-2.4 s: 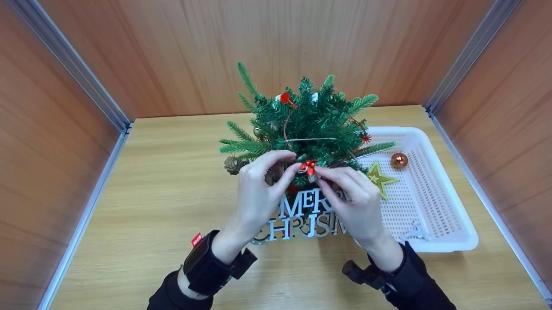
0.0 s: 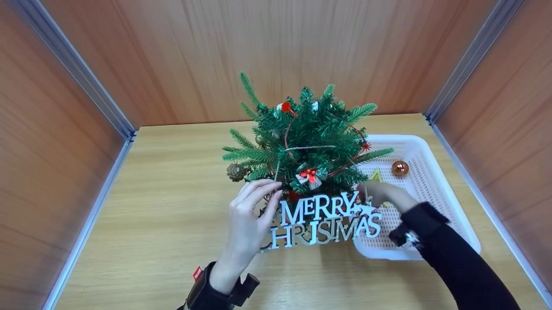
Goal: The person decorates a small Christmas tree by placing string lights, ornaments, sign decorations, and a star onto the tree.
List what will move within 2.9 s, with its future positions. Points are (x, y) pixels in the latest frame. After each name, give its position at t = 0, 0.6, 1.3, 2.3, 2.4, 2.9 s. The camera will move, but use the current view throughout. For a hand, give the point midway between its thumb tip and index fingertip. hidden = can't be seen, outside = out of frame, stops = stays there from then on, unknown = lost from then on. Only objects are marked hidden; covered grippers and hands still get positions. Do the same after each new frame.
red glitter ball ornament: hidden (401, 178) (387, 206) (340, 241) (339, 244) (352, 224)
left hand: (277, 188) (278, 189) (332, 223) (341, 232) (345, 234) (352, 215)

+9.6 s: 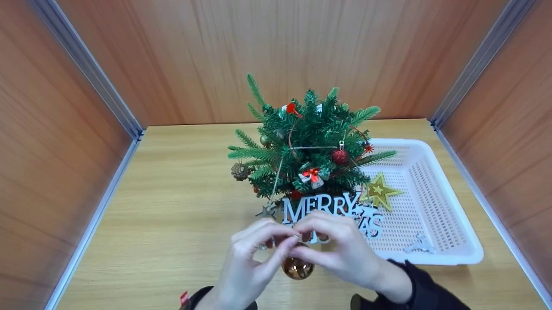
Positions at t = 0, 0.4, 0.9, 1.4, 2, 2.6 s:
shiny copper-gold ball ornament: (298, 264) (277, 240) (242, 211) (233, 183) (245, 180) (243, 184)
left hand: (294, 239) (260, 222) (225, 184) (219, 154) (227, 157) (230, 159)
right hand: (287, 245) (268, 226) (236, 184) (228, 161) (240, 163) (278, 168)

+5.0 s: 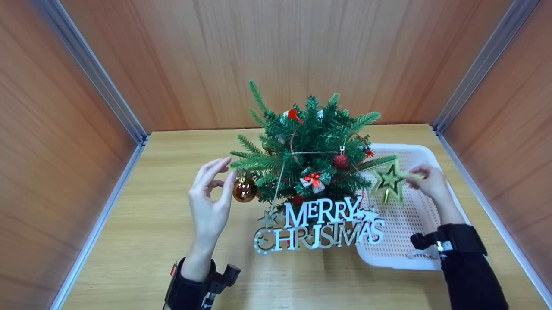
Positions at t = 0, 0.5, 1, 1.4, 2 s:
gold star tree topper: (391, 180) (419, 156) (388, 191) (342, 211) (328, 207)
left hand: (229, 167) (257, 182) (319, 215) (314, 233) (307, 229)
right hand: (404, 176) (448, 151) (425, 180) (373, 199) (360, 195)

